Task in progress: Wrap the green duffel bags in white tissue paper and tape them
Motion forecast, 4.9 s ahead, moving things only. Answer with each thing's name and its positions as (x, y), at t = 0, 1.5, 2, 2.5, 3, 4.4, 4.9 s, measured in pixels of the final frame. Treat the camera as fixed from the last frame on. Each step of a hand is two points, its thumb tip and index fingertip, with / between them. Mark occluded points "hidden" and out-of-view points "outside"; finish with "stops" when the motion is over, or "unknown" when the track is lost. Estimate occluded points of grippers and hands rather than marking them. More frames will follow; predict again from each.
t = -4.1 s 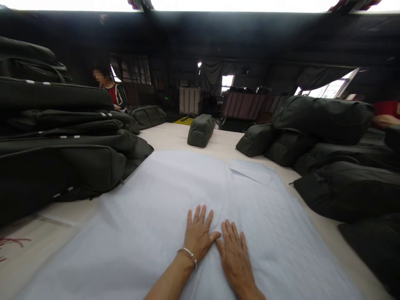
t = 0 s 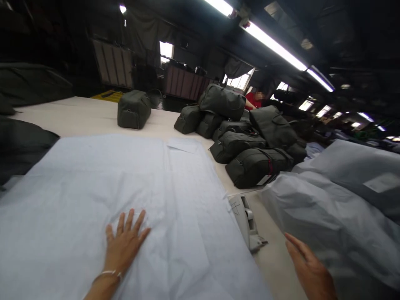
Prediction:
white tissue paper sheet: (109, 221) (109, 221) (109, 221) (109, 221) (109, 221) (104, 286) (107, 283)
piece of clear tape: hidden (195, 210) (145, 177) (147, 182) hidden hidden hidden
left hand: (142, 230)/(142, 213) (153, 230)/(145, 213) (151, 234)/(148, 214) (153, 235)/(149, 214) (151, 234)/(147, 213) outside outside
right hand: (287, 242)/(283, 235) (190, 206)/(194, 208) (142, 176)/(150, 179) (147, 182)/(154, 176) (144, 179)/(151, 169) outside unknown

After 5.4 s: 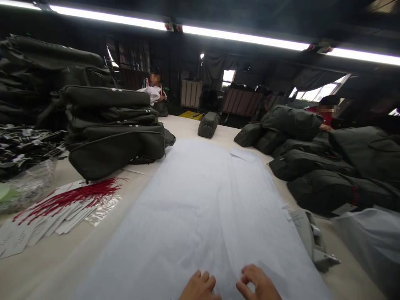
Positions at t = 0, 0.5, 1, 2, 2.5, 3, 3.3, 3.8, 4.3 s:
left hand: (219, 299)/(212, 293) outside outside outside (205, 242)/(215, 229) (217, 256)/(216, 225) (216, 257)/(216, 226) (216, 271)/(217, 238) (218, 266)/(219, 237)
right hand: (238, 284)/(240, 288) (233, 276)/(236, 282) (229, 272)/(232, 283) (217, 281)/(215, 289) (218, 284)/(216, 293) (226, 233)/(221, 227) (216, 225)/(215, 212) (234, 231)/(235, 216) unknown

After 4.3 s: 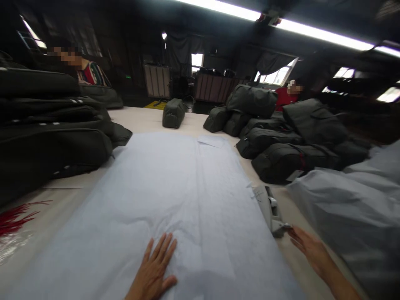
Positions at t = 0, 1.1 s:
left hand: (178, 277)/(179, 243) (180, 287)/(177, 243)

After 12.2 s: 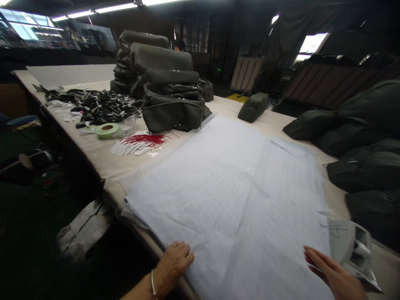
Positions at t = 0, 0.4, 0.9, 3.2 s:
piece of clear tape: (311, 265) (231, 193) (227, 187) (229, 193)
left hand: (189, 260)/(189, 262) (190, 257)/(189, 262) (189, 259)/(187, 264) (173, 292)/(187, 272)
right hand: (311, 256)/(308, 252) (233, 198)/(233, 190) (228, 189)/(233, 190) (252, 261)/(253, 263)

